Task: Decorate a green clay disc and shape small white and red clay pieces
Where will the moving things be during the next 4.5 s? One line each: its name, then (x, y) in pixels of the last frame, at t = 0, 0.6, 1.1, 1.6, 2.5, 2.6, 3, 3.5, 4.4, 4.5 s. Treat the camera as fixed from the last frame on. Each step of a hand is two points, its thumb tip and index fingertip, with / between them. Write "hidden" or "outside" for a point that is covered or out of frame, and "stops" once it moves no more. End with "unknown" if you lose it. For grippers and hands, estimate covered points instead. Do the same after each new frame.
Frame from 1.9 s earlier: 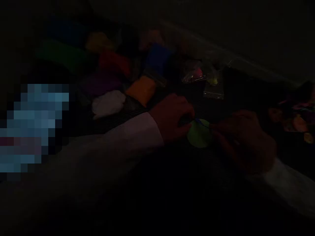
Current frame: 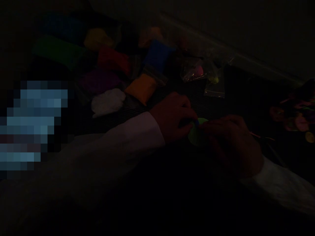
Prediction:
right hand: (208, 138)/(203, 132) (208, 138)/(202, 134) (208, 142)/(204, 139) (207, 145)/(203, 142) (205, 145)/(200, 141) (205, 143)/(199, 141) (204, 144)/(198, 141) stops

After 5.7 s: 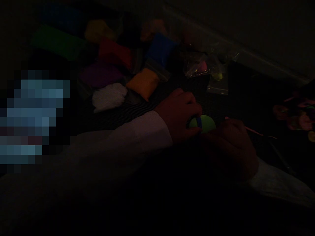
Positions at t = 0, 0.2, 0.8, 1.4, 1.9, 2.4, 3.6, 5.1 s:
thin blue clay strip: (200, 123) (200, 123) (200, 124) (199, 125) (200, 125) (199, 125) (199, 126) (199, 130)
left hand: (199, 129)/(199, 116) (199, 129)/(199, 116) (199, 129)/(199, 117) (199, 130)/(199, 117) (199, 131)/(199, 117) (199, 130)/(199, 117) (200, 132)/(200, 117) (197, 132)/(197, 131)
right hand: (203, 141)/(200, 138) (202, 142)/(200, 140) (206, 143)/(203, 140) (208, 144)/(203, 143) (207, 144)/(204, 141) (211, 143)/(204, 142) (210, 145)/(205, 143) (209, 150)/(207, 147)

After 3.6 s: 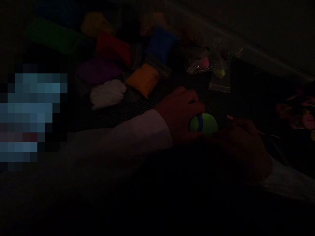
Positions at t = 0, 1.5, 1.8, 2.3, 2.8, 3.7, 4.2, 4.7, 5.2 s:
green clay disc: (204, 126) (204, 126) (204, 126) (204, 126) (205, 125) (201, 138) (208, 125) (209, 129) (195, 124)
thin blue clay strip: (200, 125) (201, 129) (201, 129) (200, 127) (200, 126) (200, 142) (207, 131) (213, 134) (206, 129)
pink sculpting tool: (230, 117) (230, 117) (230, 117) (230, 117) (230, 117) (230, 117) (286, 120) outside (272, 139)
left hand: (201, 131)/(201, 115) (199, 130)/(198, 129) (195, 138)/(201, 141) (196, 132)/(197, 127) (196, 129)/(200, 118) (209, 129)/(206, 104) (199, 114)/(201, 107) (210, 122)/(206, 115) (204, 126)/(204, 103)
right hand: (211, 144)/(206, 142) (210, 149)/(208, 146) (215, 149)/(207, 147) (211, 149)/(207, 147) (206, 145)/(206, 136) (209, 151)/(218, 121) (270, 116)/(268, 109) (287, 137)/(269, 135) (236, 133)/(240, 136)

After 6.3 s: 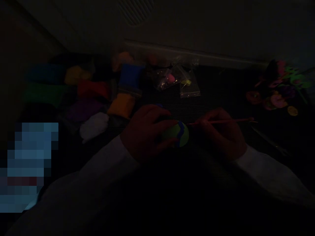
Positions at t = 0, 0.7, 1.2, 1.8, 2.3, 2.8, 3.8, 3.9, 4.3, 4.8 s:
pink sculpting tool: (221, 122) (220, 129) (219, 129) (221, 129) (221, 129) (220, 124) (205, 108) stops
left hand: (174, 139)/(176, 124) (176, 138)/(180, 124) (176, 137)/(181, 124) (176, 137)/(181, 125) (176, 138)/(182, 125) (176, 138)/(182, 125) (174, 135)/(175, 124) stops
right hand: (200, 123)/(200, 125) (196, 129)/(194, 129) (197, 131)/(194, 131) (197, 129)/(194, 130) (196, 130)/(194, 132) (196, 128)/(197, 128) (199, 106)/(205, 106) (197, 106)/(207, 106) stops

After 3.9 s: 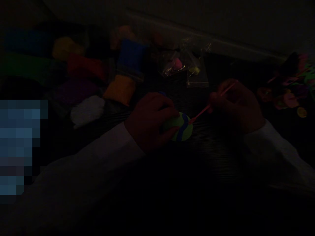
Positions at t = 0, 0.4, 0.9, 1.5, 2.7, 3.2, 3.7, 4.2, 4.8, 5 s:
pink sculpting tool: (214, 102) (210, 104) (211, 103) (211, 104) (214, 102) (213, 103) (212, 103) (213, 103) (245, 92) (222, 125)
right hand: (207, 96)/(218, 97) (203, 98)/(214, 98) (204, 97)/(215, 96) (204, 99)/(215, 98) (208, 96)/(220, 95) (207, 96)/(218, 96) (206, 98)/(218, 97) (207, 97)/(218, 96) (241, 93)/(234, 92) (216, 127)/(212, 123)

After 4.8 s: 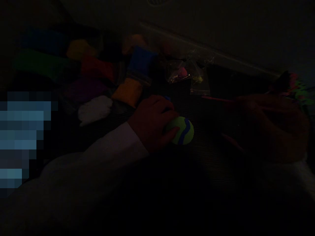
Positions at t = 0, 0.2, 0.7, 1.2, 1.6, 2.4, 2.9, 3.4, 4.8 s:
pink sculpting tool: (244, 104) (222, 132) (219, 122) (202, 121) (200, 123) (198, 123) (198, 124) (197, 127) (192, 126)
left hand: (177, 128)/(178, 117) (178, 129)/(180, 118) (181, 129)/(183, 121) (178, 126)/(180, 114) (178, 126)/(182, 118) (179, 129)/(182, 118) (179, 129)/(182, 118) (180, 129)/(181, 119) (180, 131)/(178, 116)
right hand: (240, 105)/(234, 103) (216, 133)/(213, 129) (219, 130)/(219, 122) (205, 131)/(198, 122) (203, 132)/(198, 126) (202, 132)/(197, 124) (202, 133)/(196, 125) (203, 136)/(198, 128) (199, 138)/(191, 128)

